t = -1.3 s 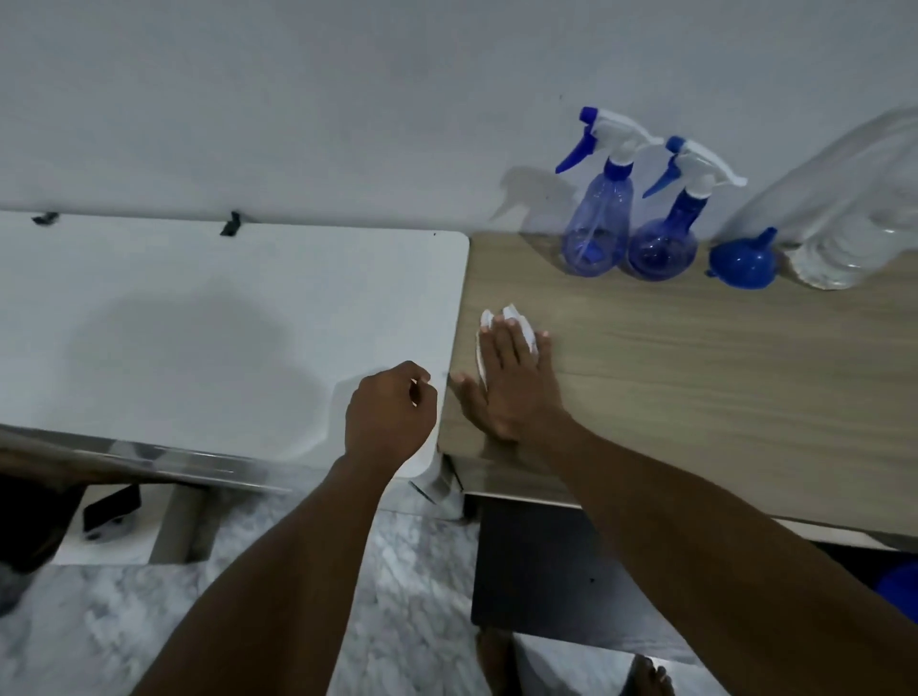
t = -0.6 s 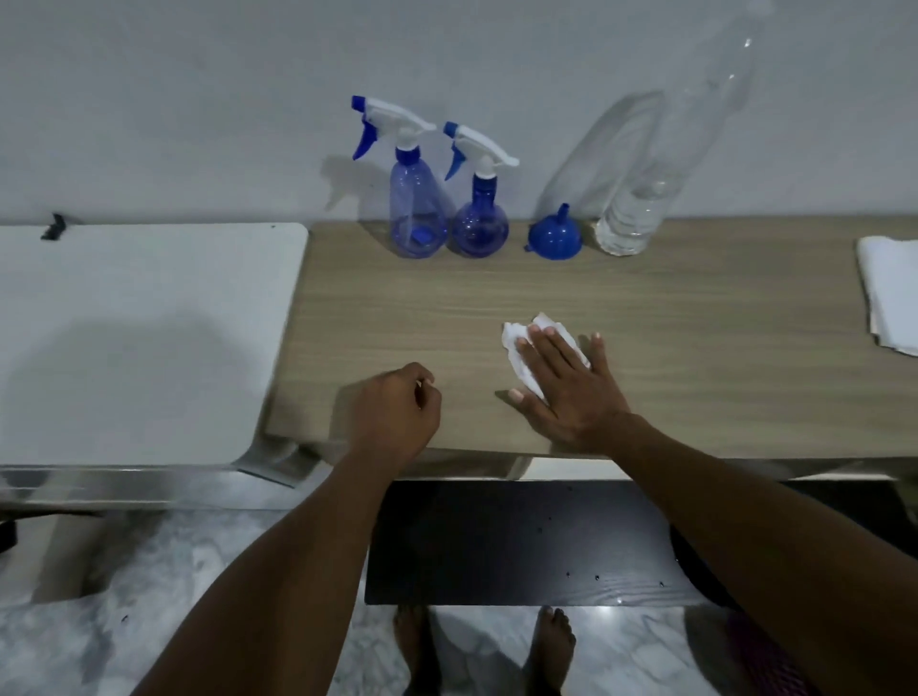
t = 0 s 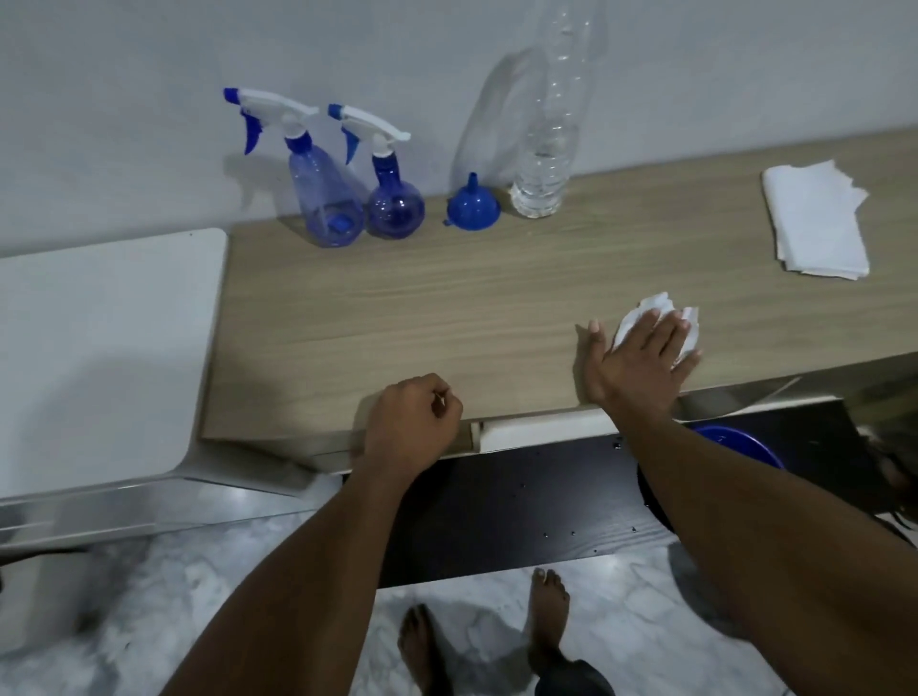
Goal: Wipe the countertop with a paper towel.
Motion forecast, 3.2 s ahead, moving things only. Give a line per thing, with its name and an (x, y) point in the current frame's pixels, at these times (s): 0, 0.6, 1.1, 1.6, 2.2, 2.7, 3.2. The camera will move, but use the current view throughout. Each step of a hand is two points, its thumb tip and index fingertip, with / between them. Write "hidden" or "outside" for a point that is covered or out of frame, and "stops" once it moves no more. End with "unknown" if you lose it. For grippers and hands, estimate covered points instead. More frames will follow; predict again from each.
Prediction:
crumpled white paper towel: (657, 326) (373, 351) (276, 430) (519, 368) outside outside outside
left hand: (446, 393)/(449, 398) (238, 461)/(233, 442) (196, 442)/(195, 421) (422, 340)/(430, 305) outside outside outside
right hand: (600, 325)/(661, 318) (325, 382)/(373, 354) (280, 406)/(268, 408) (545, 356)/(540, 362) outside outside outside

